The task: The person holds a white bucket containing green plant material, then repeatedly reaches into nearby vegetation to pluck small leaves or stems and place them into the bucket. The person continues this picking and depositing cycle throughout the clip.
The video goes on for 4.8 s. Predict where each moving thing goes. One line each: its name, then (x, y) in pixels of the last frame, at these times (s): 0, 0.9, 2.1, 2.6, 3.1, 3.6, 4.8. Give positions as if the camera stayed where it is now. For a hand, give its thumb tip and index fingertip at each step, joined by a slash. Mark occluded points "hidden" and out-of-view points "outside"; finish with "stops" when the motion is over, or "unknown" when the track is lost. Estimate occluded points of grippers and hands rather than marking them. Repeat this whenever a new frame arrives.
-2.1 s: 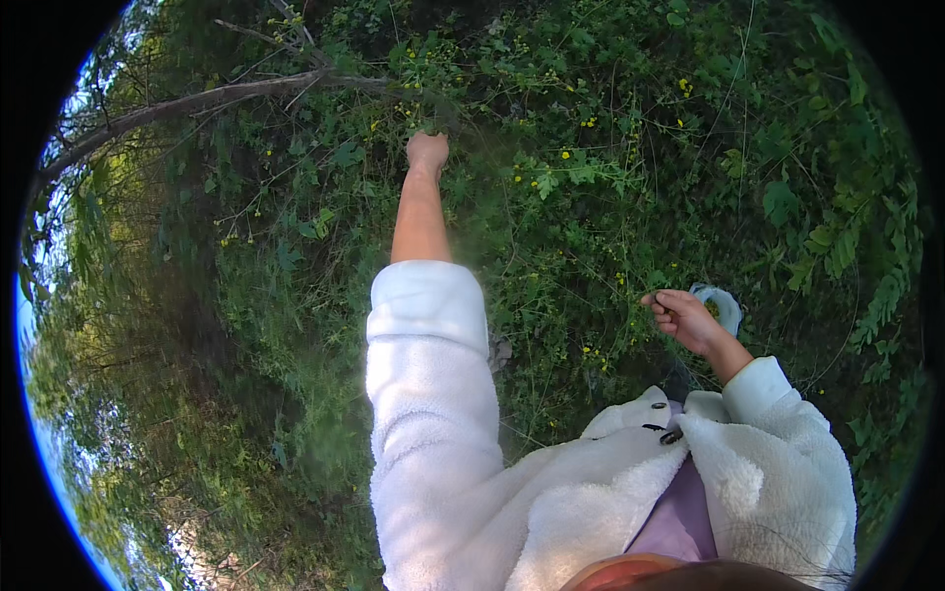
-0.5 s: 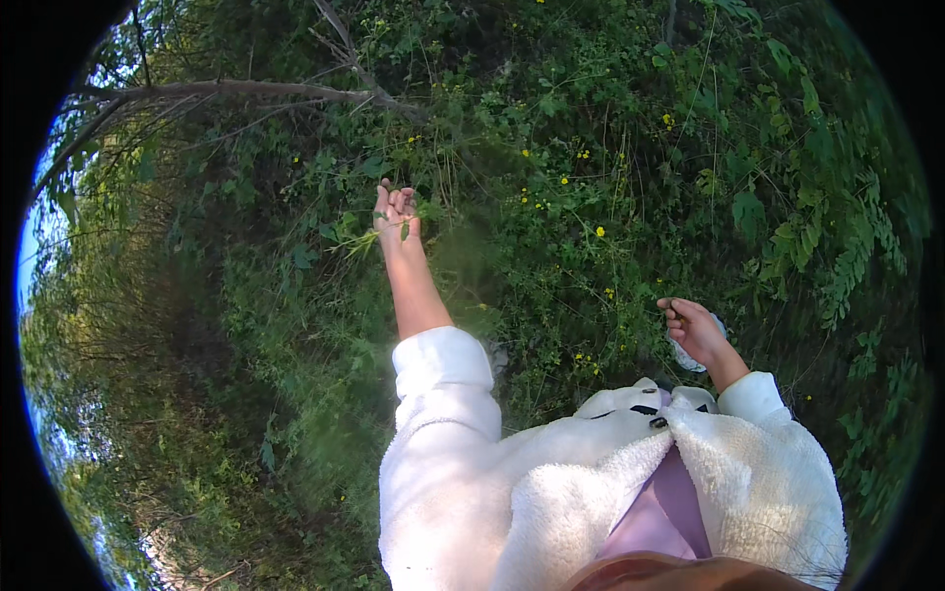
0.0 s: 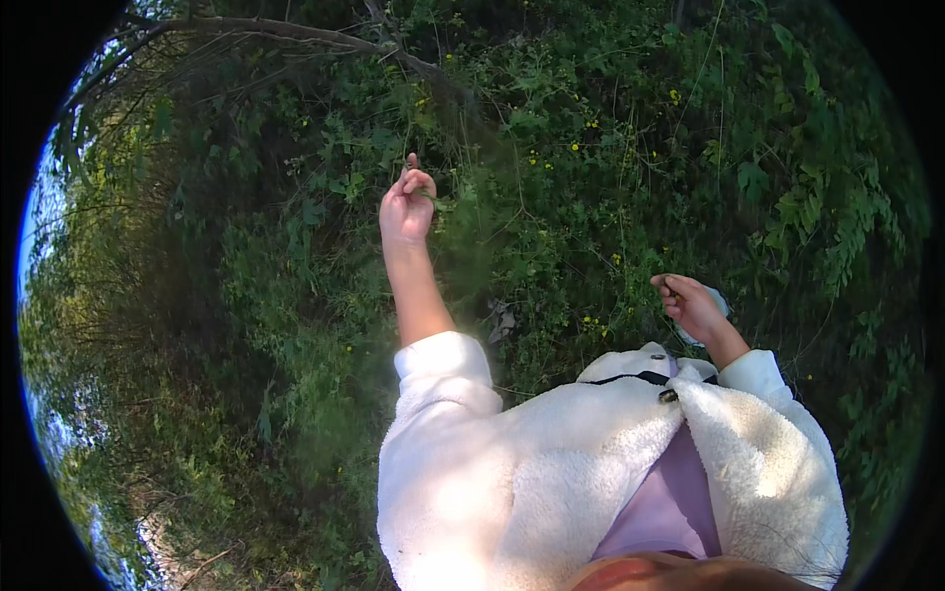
leafy green wildflower stem: (421, 185) (486, 201) (520, 192) (526, 203) (534, 200) (522, 191) (472, 196)
small bunch of yellow-green flower buds: hidden hidden (548, 218) (576, 243) (559, 212) (546, 205) hidden
left hand: (402, 169)/(409, 158) (471, 186)/(483, 180) (530, 185)/(529, 182) (522, 187)/(524, 188) (534, 188)/(542, 184) (518, 181)/(524, 183) (467, 175)/(471, 175)
right hand: (670, 279)/(656, 282) (605, 267)/(591, 275) (539, 195)/(540, 219) (565, 227)/(570, 240) (550, 192)/(549, 211) (532, 188)/(536, 206) (747, 309)/(742, 313)

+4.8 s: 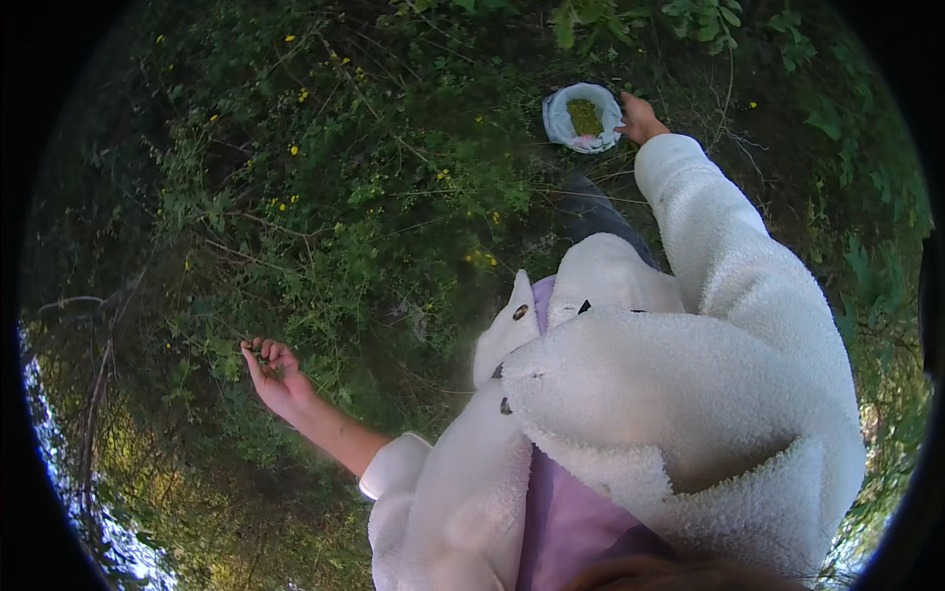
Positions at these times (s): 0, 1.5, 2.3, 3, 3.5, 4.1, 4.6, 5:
leafy green wildflower stem: (263, 355) (274, 370) (287, 355) hidden hidden hidden hidden hidden
sprig of small yellow flowers: hidden hidden hidden (177, 349) (222, 348) (357, 349) (378, 361) (412, 353)
left hand: (242, 352)/(246, 342) (264, 366)/(253, 371) (282, 355)/(272, 349) (340, 286)/(319, 284) (319, 299)/(319, 292) (303, 324)/(306, 313) (314, 320)/(324, 307) (301, 336)/(309, 325)
right hand: (623, 93)/(623, 97) (363, 380)/(370, 388) (346, 362)/(372, 365) (234, 348)/(193, 340) (237, 333)/(231, 316) (364, 335)/(337, 328) (369, 336)/(393, 345) (398, 324)/(416, 337)

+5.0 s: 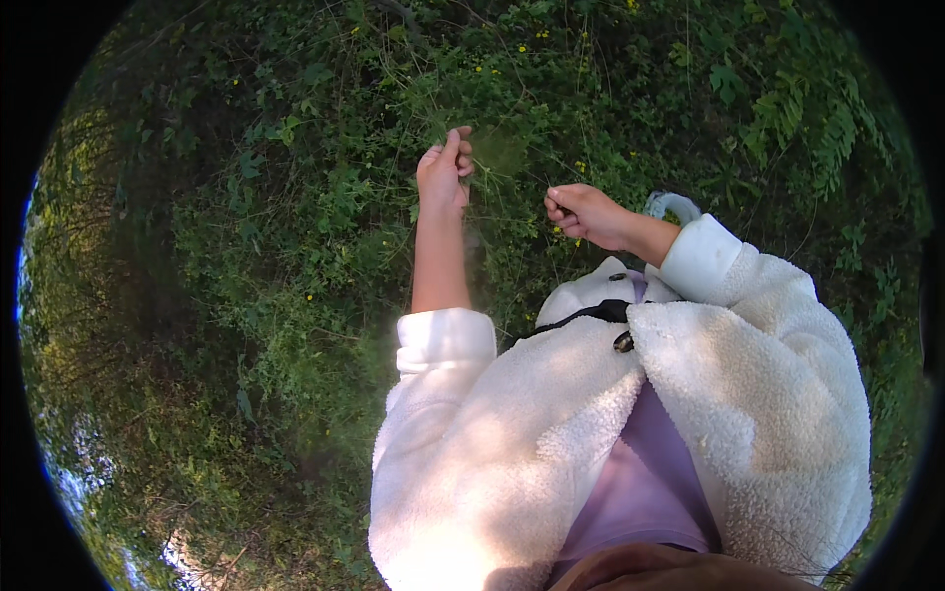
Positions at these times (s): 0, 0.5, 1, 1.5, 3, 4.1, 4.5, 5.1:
left hand: (453, 130)/(465, 132) (481, 137)/(495, 143) (485, 156)/(492, 154) (462, 159)/(463, 161) (408, 47)/(441, 52) (454, 73)/(444, 72) (457, 75)/(446, 77) (442, 76)/(411, 84)
right hand: (549, 189)/(553, 209) (499, 166)/(509, 187) (498, 162)/(498, 168) (473, 167)/(487, 180) (449, 41)/(438, 41) (499, 102)/(507, 121) (444, 103)/(457, 125) (488, 104)/(494, 121)

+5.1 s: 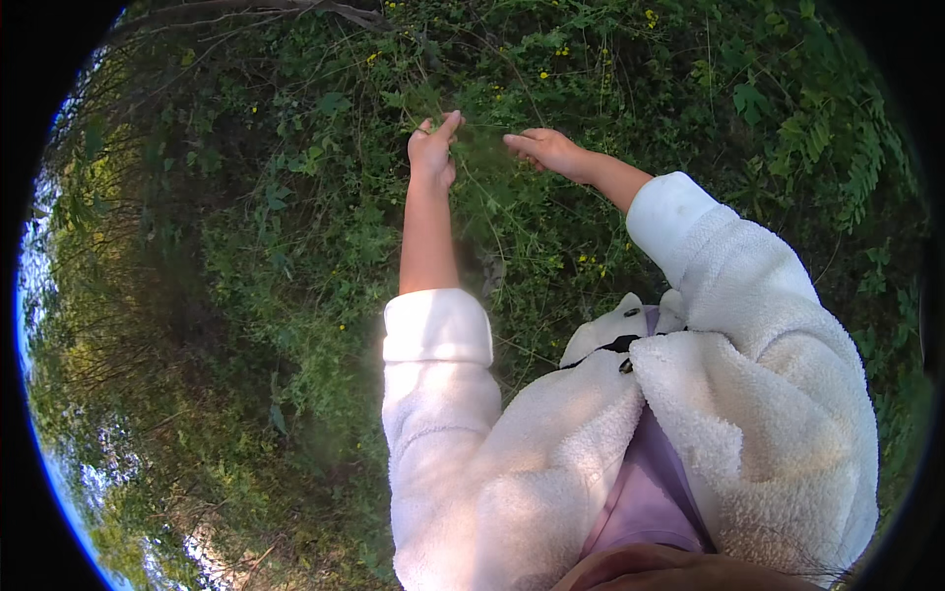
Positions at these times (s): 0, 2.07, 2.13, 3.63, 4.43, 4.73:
left hand: (458, 115)/(430, 120) (474, 98)/(480, 110) (477, 95)/(482, 106) (414, 132)/(418, 132) (323, 215)/(301, 185) (335, 217)/(316, 187)
right hand: (508, 143)/(515, 158) (484, 97)/(487, 115) (484, 99)/(488, 117) (740, 247)/(735, 248) (531, 159)/(516, 156) (473, 166)/(459, 163)

